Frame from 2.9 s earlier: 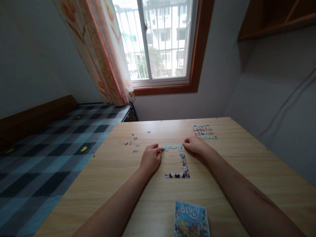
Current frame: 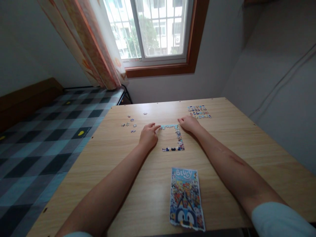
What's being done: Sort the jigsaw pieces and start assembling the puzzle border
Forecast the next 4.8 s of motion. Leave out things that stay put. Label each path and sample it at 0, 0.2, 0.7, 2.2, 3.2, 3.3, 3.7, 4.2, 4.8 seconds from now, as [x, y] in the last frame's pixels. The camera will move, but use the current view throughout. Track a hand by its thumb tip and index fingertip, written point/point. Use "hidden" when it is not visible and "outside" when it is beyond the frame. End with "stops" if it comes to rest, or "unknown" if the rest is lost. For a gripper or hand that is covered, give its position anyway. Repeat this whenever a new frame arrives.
left hand: [155, 130]/[160, 126] [156, 128]/[159, 126] [155, 129]/[159, 127] [118, 126]/[120, 127] [116, 126]/[115, 128] [115, 126]/[114, 128] [114, 127]/[115, 128] [117, 127]/[119, 127] [129, 125]/[130, 125]

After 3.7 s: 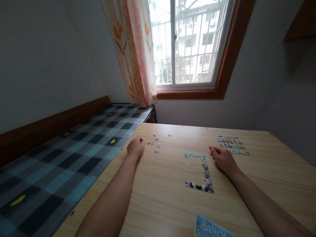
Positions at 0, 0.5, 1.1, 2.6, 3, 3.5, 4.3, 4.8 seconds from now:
small light-blue jigsaw piece: [159, 146] [159, 146] [158, 146] [187, 156] stops
left hand: [142, 141]/[142, 142] [144, 142]/[146, 142] [156, 143]/[157, 142] [186, 158]/[187, 157] [186, 157]/[188, 156] [186, 156]/[188, 155] [183, 153]/[186, 152] [182, 151]/[182, 153]
right hand: [210, 148]/[212, 157] [210, 148]/[212, 157] [210, 147]/[212, 156] [197, 154]/[192, 152] [197, 154]/[193, 152] [199, 153]/[193, 152] [202, 149]/[197, 150] [203, 149]/[198, 150]

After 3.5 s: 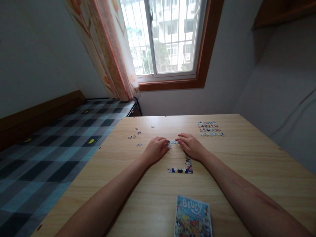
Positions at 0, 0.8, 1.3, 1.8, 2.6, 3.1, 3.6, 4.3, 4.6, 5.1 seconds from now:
small multicolored jigsaw piece: [134, 136] [134, 136] [134, 136] [134, 136] [134, 136] [133, 138] [143, 143] [159, 152] stops
left hand: [168, 146]/[170, 145] [165, 143]/[168, 142] [164, 142]/[165, 144] [161, 143]/[164, 143] [163, 148]/[163, 149] [135, 137]/[136, 136] [150, 142]/[152, 143] [154, 146]/[158, 145] [154, 151]/[160, 152] [157, 152]/[161, 153]
right hand: [179, 141]/[175, 141] [182, 137]/[178, 139] [183, 137]/[180, 138] [183, 137]/[180, 140] [181, 141]/[178, 144] [180, 142]/[177, 143] [180, 142]/[176, 141] [180, 141]/[176, 140] [180, 142]/[176, 140] [176, 150]/[171, 146]

